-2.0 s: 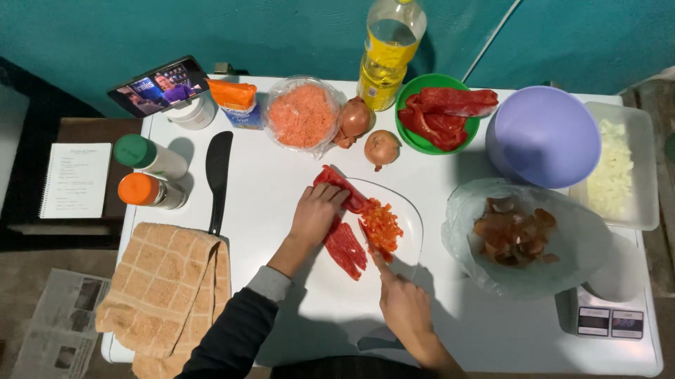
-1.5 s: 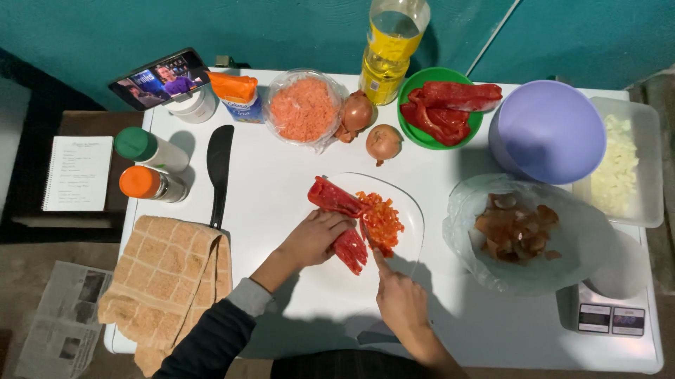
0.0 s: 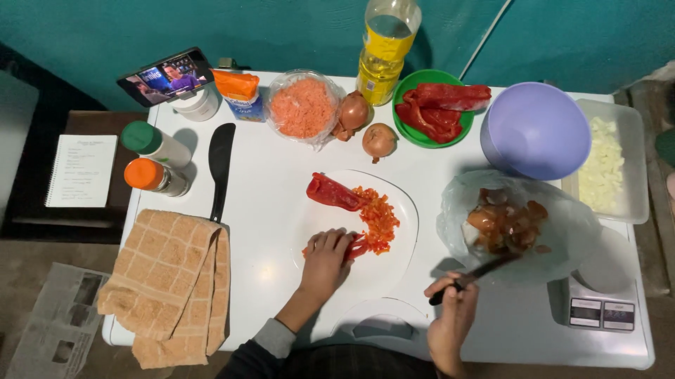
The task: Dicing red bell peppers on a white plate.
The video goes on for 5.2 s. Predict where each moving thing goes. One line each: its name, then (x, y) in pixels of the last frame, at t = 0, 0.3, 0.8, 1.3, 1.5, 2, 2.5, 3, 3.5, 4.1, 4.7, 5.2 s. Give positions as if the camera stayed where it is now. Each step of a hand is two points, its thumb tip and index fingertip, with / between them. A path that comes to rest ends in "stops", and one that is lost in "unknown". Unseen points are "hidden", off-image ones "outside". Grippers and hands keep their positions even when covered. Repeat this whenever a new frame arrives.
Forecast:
small black-handled knife: (472, 276) (382, 265) (372, 261) (368, 253) (372, 259) (353, 237) (363, 256) (356, 250) (359, 243) (342, 238) (359, 244) (346, 245)
bunch of sliced red pepper strips: (340, 247) (336, 241) (330, 242) (327, 240) (326, 240) (324, 241) (324, 240) (322, 242) (323, 243) (319, 242) stops
left hand: (352, 264)/(350, 232) (347, 252)/(346, 238) (350, 249)/(347, 240) (348, 247)/(346, 237) (348, 246)/(345, 239) (347, 244)/(344, 239) (346, 245)/(343, 236) (346, 246)/(342, 237) (342, 252)/(337, 236) stops
right hand: (453, 286)/(448, 281) (391, 298)/(388, 268) (382, 289)/(375, 262) (379, 282)/(372, 255) (384, 293)/(379, 264) (366, 267)/(359, 242) (374, 290)/(368, 265) (369, 280)/(360, 253) (374, 275)/(366, 248) (359, 269)/(348, 242) (370, 273)/(362, 245) (361, 275)/(351, 249)

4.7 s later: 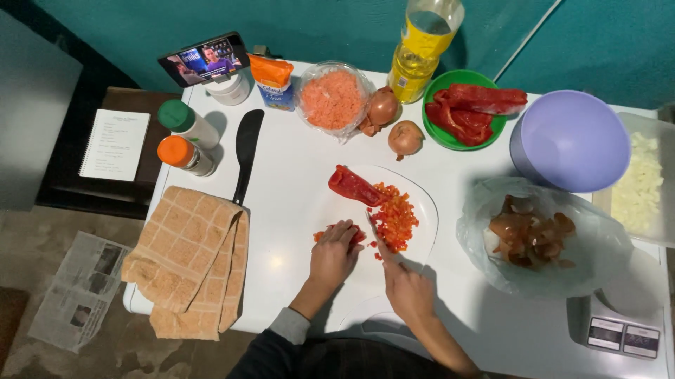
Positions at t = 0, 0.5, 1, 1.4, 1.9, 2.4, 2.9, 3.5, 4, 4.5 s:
small black-handled knife: (378, 237) (364, 238) (369, 250) (369, 246) (355, 230) (372, 229) (387, 252) (354, 233) (366, 247) (383, 251)
bunch of sliced red pepper strips: (340, 234) (336, 232) (338, 230) (337, 230) (334, 232) (340, 233) (348, 232) (344, 233) (350, 232) (362, 232)
right hand: (387, 267)/(382, 239) (378, 269)/(369, 242) (389, 286)/(375, 256) (380, 280)/(374, 252) (370, 262)/(361, 234) (384, 256)/(377, 231) (401, 285)/(394, 258) (370, 262)/(361, 237) (382, 278)/(374, 252) (393, 281)/(387, 255)

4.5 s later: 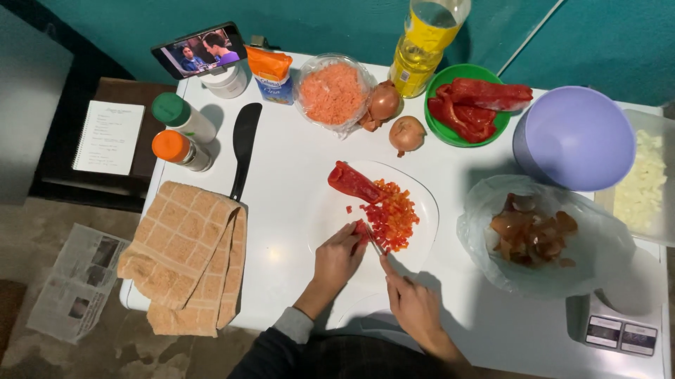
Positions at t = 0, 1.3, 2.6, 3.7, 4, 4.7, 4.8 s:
small black-handled knife: (380, 252) (380, 252) (354, 225) (369, 251) (355, 232) (373, 256) (369, 252)
right hand: (389, 282)/(384, 256) (388, 285)/(385, 257) (369, 256)/(360, 231) (383, 284)/(377, 256) (373, 260)/(362, 237) (384, 291)/(377, 264) (384, 285)/(373, 257)

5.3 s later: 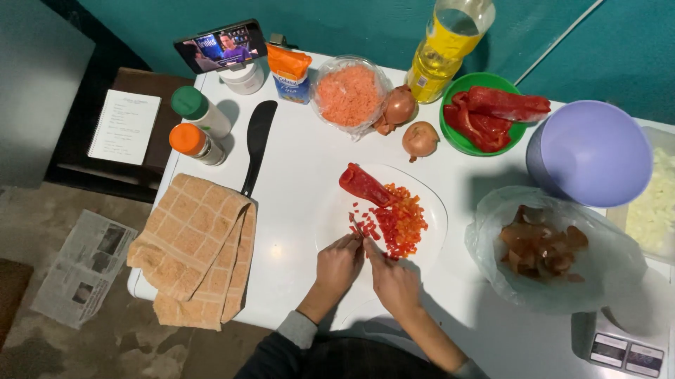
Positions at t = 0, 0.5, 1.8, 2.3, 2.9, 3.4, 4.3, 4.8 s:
small black-handled knife: (364, 236) (383, 259) (373, 263) (357, 244) (372, 271) (356, 253) (372, 254) (356, 253)
bunch of sliced red pepper strips: (356, 236) (361, 240) (354, 244) (351, 244) stops
left hand: (361, 249)/(358, 246) (363, 250)/(357, 237) (358, 250)/(354, 249) (356, 253)/(352, 249) (357, 256)/(352, 249) (353, 258)/(350, 255) stops
right hand: (376, 262)/(368, 237) (397, 295)/(391, 267) (391, 292)/(380, 266) (374, 271)/(365, 249) (384, 298)/(377, 274) (376, 282)/(365, 256) (382, 281)/(376, 256) (370, 280)/(362, 259)

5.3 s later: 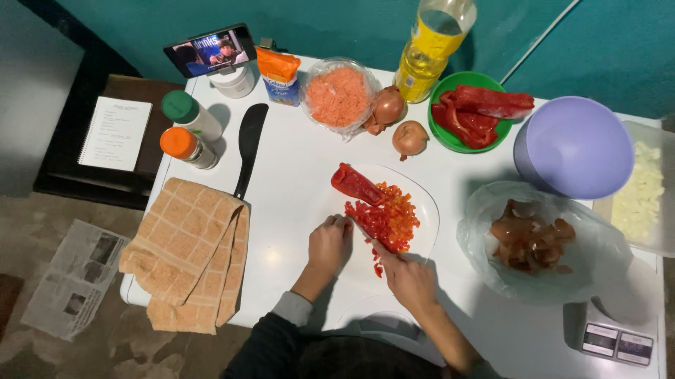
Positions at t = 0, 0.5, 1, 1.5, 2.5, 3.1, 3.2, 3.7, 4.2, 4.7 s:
small black-handled knife: (368, 237) (375, 233) (381, 270) (397, 249) (366, 223) (381, 240) (391, 235) (390, 262) (384, 240) (370, 245)
large red bell pepper piece: (356, 184) (356, 184) (360, 181) (366, 173) (348, 246) (347, 245) (347, 245) (349, 243) (351, 237) (346, 232)
left hand: (350, 224)/(348, 222) (335, 226)/(344, 209) (339, 197)/(351, 182) (356, 196)/(366, 177) (340, 266)/(346, 253) (338, 261)/(340, 243) (339, 257)/(335, 237) (353, 257)/(334, 225) (342, 244)/(349, 230) (350, 246)/(348, 230)
right hand: (387, 261)/(376, 240) (391, 257)/(381, 234) (400, 292)/(387, 273) (415, 269)/(404, 254) (385, 246)/(370, 224) (402, 269)/(391, 243) (409, 265)/(400, 240) (410, 292)/(397, 264) (393, 276)/(389, 246) (376, 284)/(376, 250)

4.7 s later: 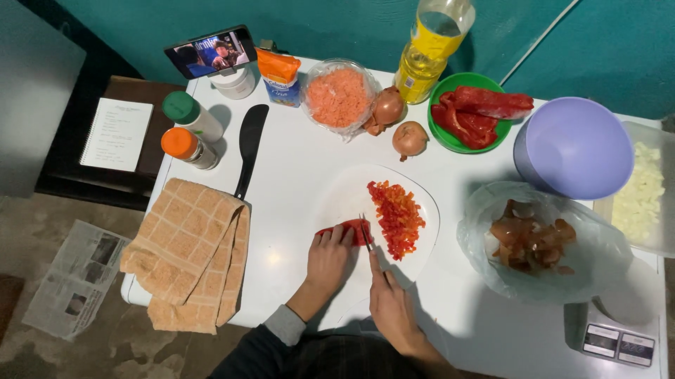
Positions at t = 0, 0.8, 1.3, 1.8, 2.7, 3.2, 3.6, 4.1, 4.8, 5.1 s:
small black-handled knife: (369, 246) (360, 238) (373, 258) (365, 231) (370, 237) (410, 253) (383, 260) (387, 256) (383, 245) (382, 250)
large red bell pepper piece: (346, 234) (345, 231) (345, 219) (345, 210) (337, 195) (343, 205) stops
small red pepper end piece: hidden hidden hidden hidden (370, 201) (378, 201) (371, 235) (367, 237) (369, 231) (369, 230)
left hand: (350, 248)/(348, 231) (347, 245)/(344, 235) (346, 235)/(343, 222) (340, 230)/(346, 211) (344, 213)/(346, 199) (368, 208)/(374, 198) (371, 242)/(366, 227) (363, 246)/(361, 234) (365, 246)/(367, 237) (371, 244)/(369, 234)
right hand: (375, 285)/(376, 251) (375, 276)/(365, 242) (390, 302)/(377, 264) (376, 265)/(369, 234) (379, 271)/(376, 239) (414, 278)/(423, 248) (391, 289)/(391, 261) (395, 284)/(392, 255) (390, 280)/(388, 252) (393, 281)/(387, 252)

